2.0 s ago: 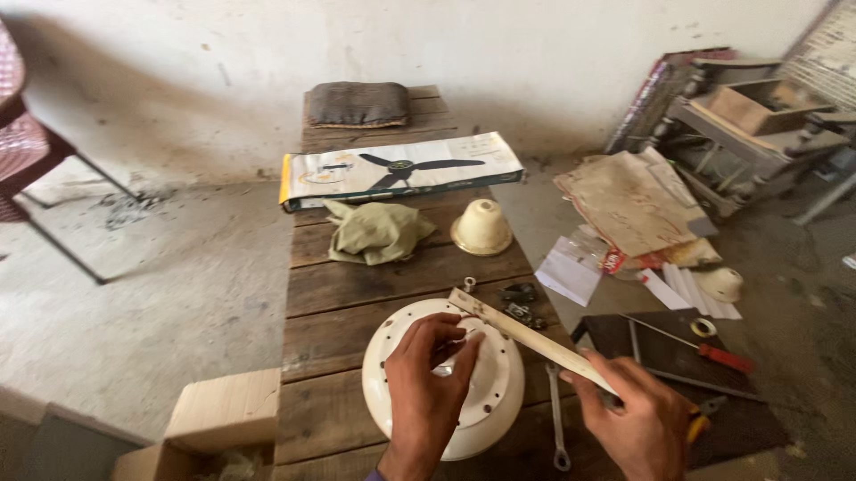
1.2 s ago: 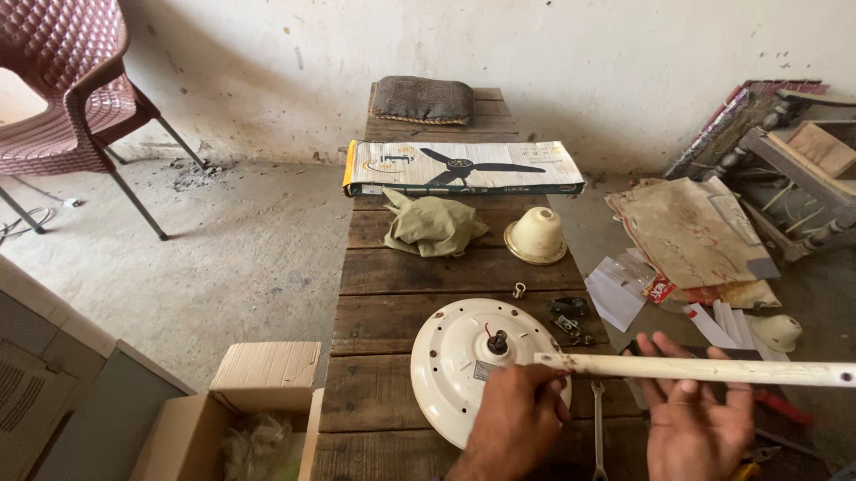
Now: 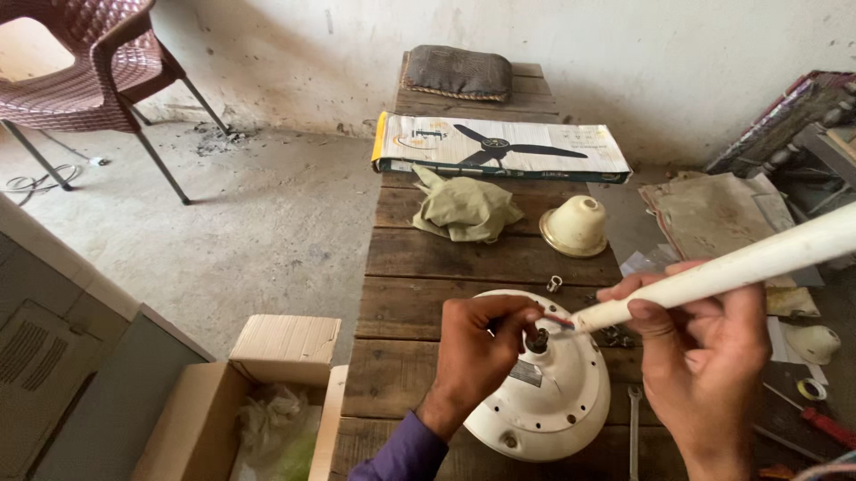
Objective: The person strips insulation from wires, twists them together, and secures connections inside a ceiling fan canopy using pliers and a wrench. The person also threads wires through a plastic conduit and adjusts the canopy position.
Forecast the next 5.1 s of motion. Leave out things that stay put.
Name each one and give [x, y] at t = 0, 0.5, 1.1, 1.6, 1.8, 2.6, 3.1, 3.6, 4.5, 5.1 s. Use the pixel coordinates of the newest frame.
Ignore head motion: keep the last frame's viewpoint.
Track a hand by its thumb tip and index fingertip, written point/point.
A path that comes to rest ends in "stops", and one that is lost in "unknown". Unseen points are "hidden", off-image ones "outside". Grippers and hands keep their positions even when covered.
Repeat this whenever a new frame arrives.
white fan downrod with red and blue wires: [716, 275] [718, 276] [703, 266] [663, 256] [657, 252] [647, 249] [643, 249] [643, 250] [651, 246] [645, 251]
left hand: [532, 314]/[540, 313] [545, 361]/[519, 293] [514, 339]/[513, 333] [515, 340]/[514, 333] [516, 341]/[518, 332] [518, 343]/[516, 335] [516, 351]/[517, 333] [498, 341]/[503, 351] [500, 344]/[505, 361] [490, 326]/[494, 338]
right hand: [635, 294]/[669, 272] [655, 283]/[683, 266] [621, 287]/[650, 269] [588, 297]/[609, 258] [588, 294]/[615, 244] [576, 297]/[598, 266] [571, 300]/[589, 273] [563, 316]/[570, 314] [508, 371]/[516, 373] [534, 385]/[529, 362]

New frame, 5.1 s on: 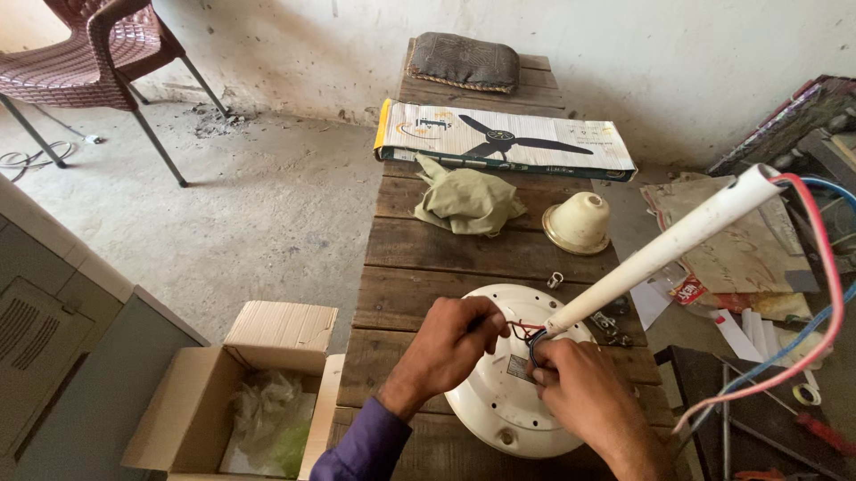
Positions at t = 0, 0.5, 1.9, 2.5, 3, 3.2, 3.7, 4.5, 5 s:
left hand: [498, 320]/[500, 333] [541, 341]/[510, 309] [512, 336]/[507, 326] [510, 332]/[509, 320] [514, 333]/[506, 319] [515, 333]/[509, 320] [514, 337]/[518, 325] [497, 332]/[502, 319] [499, 325]/[504, 326]
right hand: [538, 381]/[533, 359] [528, 370]/[526, 361] [518, 345]/[521, 327] [515, 333]/[521, 318] [522, 335]/[522, 314] [524, 338]/[527, 329] [535, 340]/[532, 326] [535, 348]/[536, 331] [536, 352]/[535, 339]

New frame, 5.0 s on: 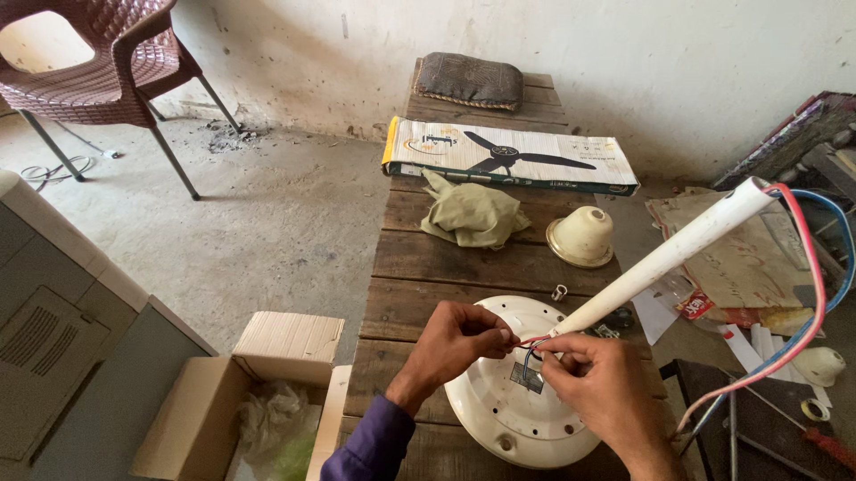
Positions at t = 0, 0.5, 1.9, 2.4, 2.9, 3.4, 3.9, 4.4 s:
left hand: [504, 334]/[509, 336] [497, 314]/[502, 328] [407, 332]/[442, 343] [537, 365]/[534, 352] [531, 360]/[538, 350] [534, 358]/[536, 350] [529, 346]/[528, 344] [530, 350]/[530, 345]
right hand: [540, 362]/[540, 349] [538, 364]/[539, 351] [534, 364]/[536, 355] [535, 362]/[539, 345] [541, 367]/[548, 355] [539, 359]/[548, 341] [537, 357]/[541, 330] [533, 357]/[539, 349]

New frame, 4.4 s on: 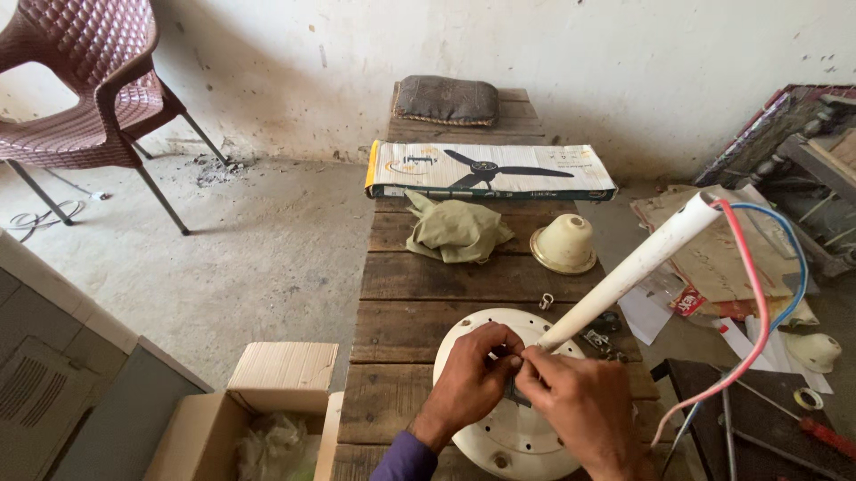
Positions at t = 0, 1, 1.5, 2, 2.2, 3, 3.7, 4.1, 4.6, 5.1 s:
white fan downrod with red and blue wires: [629, 273] [452, 242] [559, 268] [572, 280] [586, 278] [653, 280] [619, 273] [624, 275] [624, 274] [617, 275]
red and yellow handled pliers: hidden [692, 418] outside outside [852, 467] [582, 358] [528, 367] stops
left hand: [517, 360]/[517, 354] [416, 333]/[418, 329] [503, 349]/[502, 344] [510, 351]/[509, 348] [512, 346]/[511, 345] [535, 347]/[531, 348] [509, 354]/[509, 352] stops
right hand: [520, 366]/[525, 358] [732, 375]/[735, 397] [727, 459]/[780, 475] [807, 451]/[823, 462] [752, 420]/[754, 418] [574, 381]/[581, 390] [522, 414]/[541, 372] [523, 393]/[548, 400] [525, 392]/[539, 391] [528, 397]/[545, 383]

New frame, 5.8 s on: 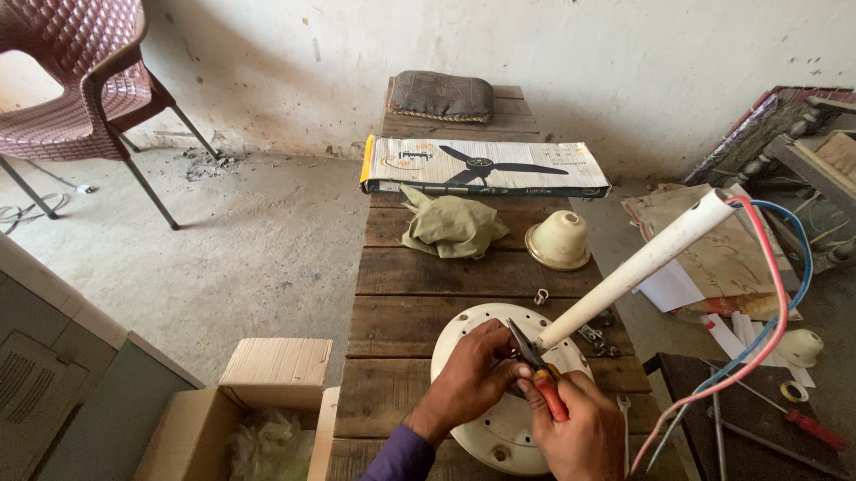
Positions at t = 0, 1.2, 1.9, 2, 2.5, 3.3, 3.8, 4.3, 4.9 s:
left hand: [530, 373]/[511, 361] [555, 374]/[510, 359] [551, 379]/[515, 370] [555, 378]/[511, 367] [555, 381]/[503, 372] [556, 382]/[504, 371] [532, 376]/[520, 362] [549, 382]/[517, 369] [547, 372]/[526, 373]
right hand: [524, 385]/[544, 393] [535, 382]/[538, 386] [537, 387]/[543, 401] [535, 387]/[539, 393] [537, 384]/[544, 392] [532, 382]/[543, 380] [530, 397]/[555, 393] [549, 384]/[543, 399] [545, 385]/[546, 390]

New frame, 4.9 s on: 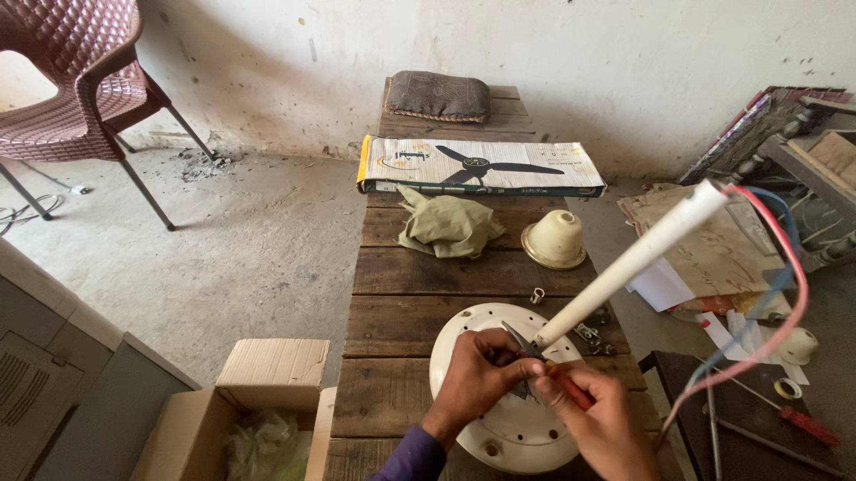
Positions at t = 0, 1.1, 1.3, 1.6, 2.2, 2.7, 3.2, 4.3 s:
white fan downrod with red and blue wires: [629, 267] [601, 256] [599, 256] [598, 256] [596, 255] [622, 262] [613, 254] [589, 264]
red and yellow handled pliers: [542, 361] [542, 365] [541, 367] [543, 367] [544, 362] [546, 359] [551, 369] [586, 477]
left hand: [543, 367]/[522, 369] [551, 374]/[499, 373] [552, 376]/[499, 374] [554, 373]/[502, 373] [554, 370]/[505, 380] [553, 361]/[522, 349] [526, 350]/[511, 343] [505, 349]/[508, 334]
right hand: [541, 381]/[542, 386] [541, 381]/[540, 377] [541, 384]/[540, 380] [542, 382]/[538, 382] [563, 369]/[548, 393] [571, 365]/[543, 368] [578, 375]/[548, 389] outside/[579, 475]

